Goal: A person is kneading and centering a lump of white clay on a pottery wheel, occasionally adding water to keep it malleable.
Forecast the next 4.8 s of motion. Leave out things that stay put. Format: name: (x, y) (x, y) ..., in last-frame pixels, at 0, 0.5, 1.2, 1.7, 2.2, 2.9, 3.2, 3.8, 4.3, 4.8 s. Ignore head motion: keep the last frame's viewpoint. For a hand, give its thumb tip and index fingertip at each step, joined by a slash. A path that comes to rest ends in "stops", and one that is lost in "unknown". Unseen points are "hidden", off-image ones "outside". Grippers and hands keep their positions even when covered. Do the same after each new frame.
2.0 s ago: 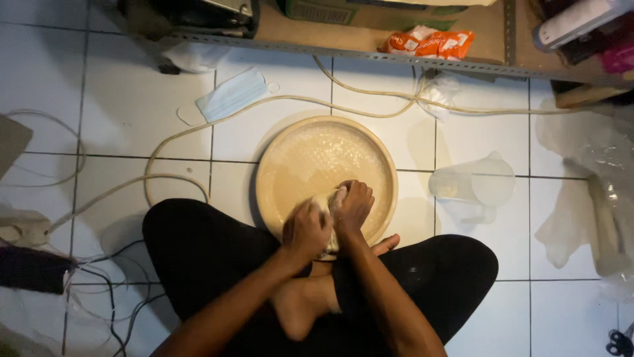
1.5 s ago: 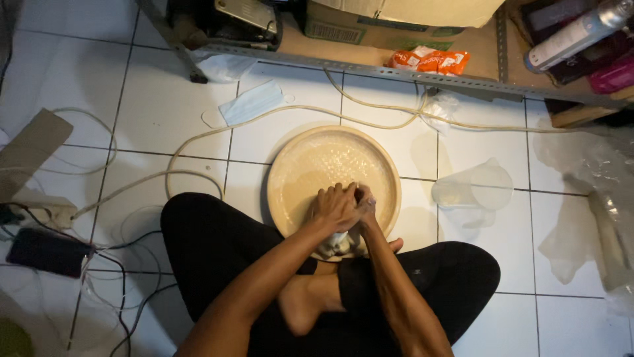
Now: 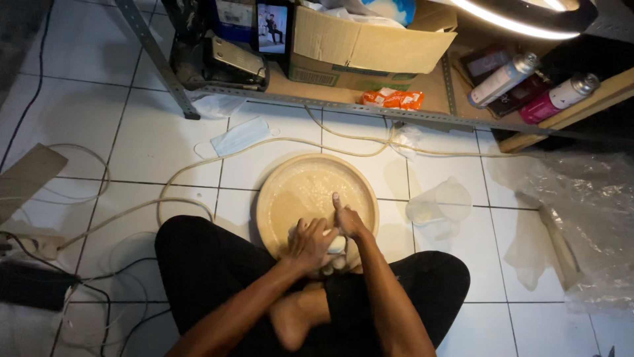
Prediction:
lump of white clay: (331, 248) (327, 217) (325, 218) (325, 220) (320, 239) (326, 234) (323, 226) (320, 240) (318, 249) (321, 246)
left hand: (343, 254)/(332, 236) (335, 226)/(328, 202) (337, 222)/(332, 194) (334, 211)/(331, 198) (319, 236)/(324, 218) (329, 242)/(326, 210) (337, 216)/(332, 202) (334, 251)/(324, 219) (325, 243)/(324, 219) (327, 254)/(317, 227)
right hand: (331, 191)/(333, 219) (325, 188)/(331, 204) (338, 188)/(339, 202) (339, 192)/(341, 199) (331, 214)/(339, 222) (330, 203)/(335, 219) (334, 193)/(336, 213) (334, 212)/(338, 218) (329, 232)/(340, 228) (323, 222)/(331, 236)

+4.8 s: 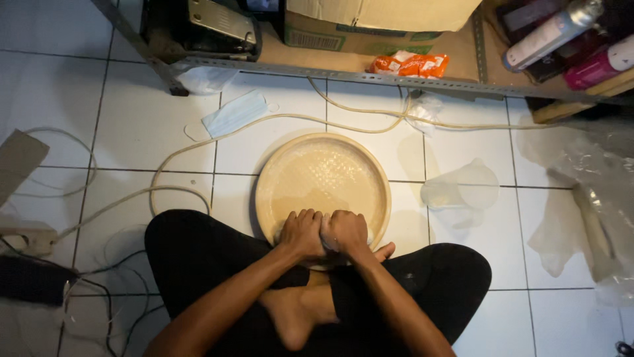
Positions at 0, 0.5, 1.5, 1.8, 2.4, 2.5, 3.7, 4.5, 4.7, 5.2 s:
lump of white clay: (323, 240) (323, 231) (329, 232) (316, 239) (309, 233) (310, 229) (335, 239) (333, 228) (327, 238) (334, 241)
left hand: (329, 247)/(319, 218) (339, 239)/(318, 213) (324, 243)/(315, 212) (314, 231)/(315, 208) (294, 241)/(290, 212) (298, 250)/(291, 215) (355, 206)/(336, 188) (343, 198)/(342, 191) (355, 219)/(339, 206) (325, 245)/(326, 233)
right hand: (325, 215)/(334, 229) (335, 197)/(339, 211) (344, 252)/(358, 225) (310, 250)/(325, 232) (308, 202)/(320, 201) (309, 201)/(322, 204) (345, 178)/(335, 195) (345, 204)/(357, 173) (348, 186)/(346, 205) (349, 183)/(345, 205)

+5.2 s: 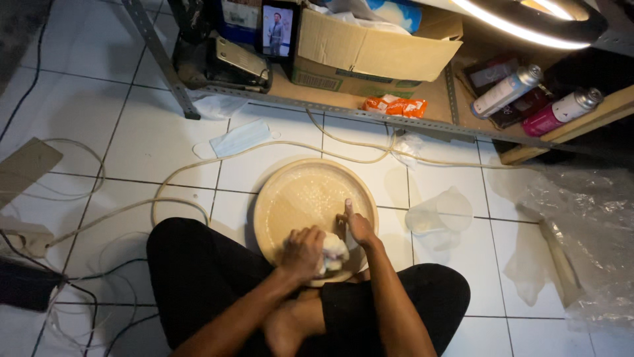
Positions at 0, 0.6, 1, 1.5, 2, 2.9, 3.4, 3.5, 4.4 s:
lump of white clay: (328, 251) (317, 227) (317, 223) (313, 213) (309, 230) (316, 240) (309, 230) (309, 231) (312, 250)
left hand: (319, 255)/(321, 243) (334, 248)/(325, 200) (324, 227)/(321, 201) (333, 209)/(324, 186) (319, 221)/(319, 207) (312, 241)/(319, 216) (335, 230)/(320, 203) (336, 230)/(319, 207) (321, 251)/(320, 219)
right hand: (344, 197)/(339, 220) (322, 191)/(319, 213) (327, 186)/(328, 207) (333, 176)/(333, 192) (323, 206)/(327, 199) (323, 211)/(325, 221) (324, 195)/(329, 211) (325, 194)/(330, 209) (327, 225)/(330, 225)

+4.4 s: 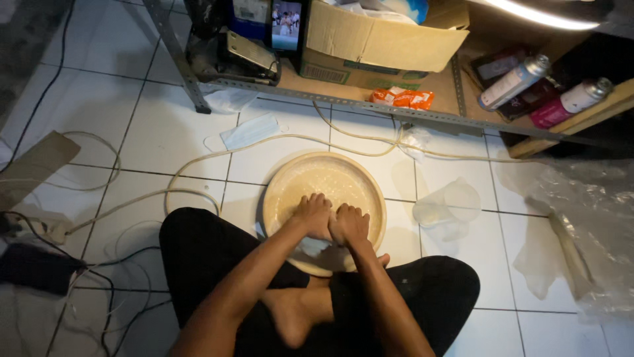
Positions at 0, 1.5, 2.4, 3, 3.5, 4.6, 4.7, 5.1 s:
lump of white clay: (321, 238) (323, 236) (313, 229) (307, 216) (319, 215) (329, 223) (328, 224) (326, 234)
left hand: (331, 238)/(329, 207) (335, 235)/(323, 212) (303, 224)/(300, 203) (287, 225)/(292, 205) (336, 213)/(335, 210) (342, 185)/(332, 177) (336, 183)/(330, 178) (329, 198)/(333, 185)
right hand: (336, 214)/(339, 214) (338, 221)/(346, 209) (318, 224)/(335, 209) (315, 187)/(326, 201) (337, 192)/(344, 193) (346, 174)/(336, 189) (335, 173)/(336, 187) (331, 189)/(335, 192)

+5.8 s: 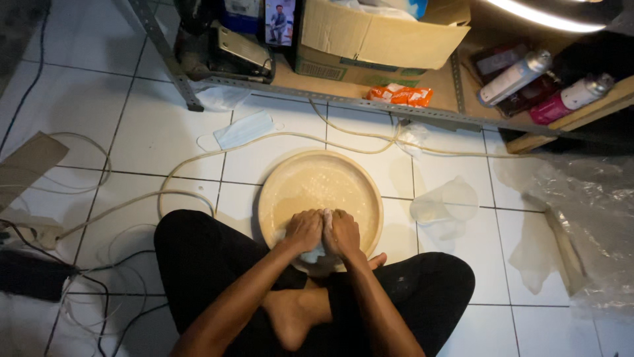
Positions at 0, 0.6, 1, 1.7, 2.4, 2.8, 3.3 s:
lump of white clay: (319, 247) (322, 238) (323, 240) (337, 249) (323, 213) (323, 216) (322, 207)
left hand: (324, 217)/(320, 223) (330, 205)/(322, 211) (328, 206)/(322, 211) (322, 257)/(328, 246) (320, 221)/(323, 188) (328, 216)/(324, 198) (339, 206)/(324, 187)
right hand: (328, 232)/(331, 215) (329, 196)/(331, 214) (335, 201)/(335, 214) (343, 192)/(331, 225) (323, 197)/(331, 194) (326, 193)/(332, 199) (333, 169)/(336, 186)

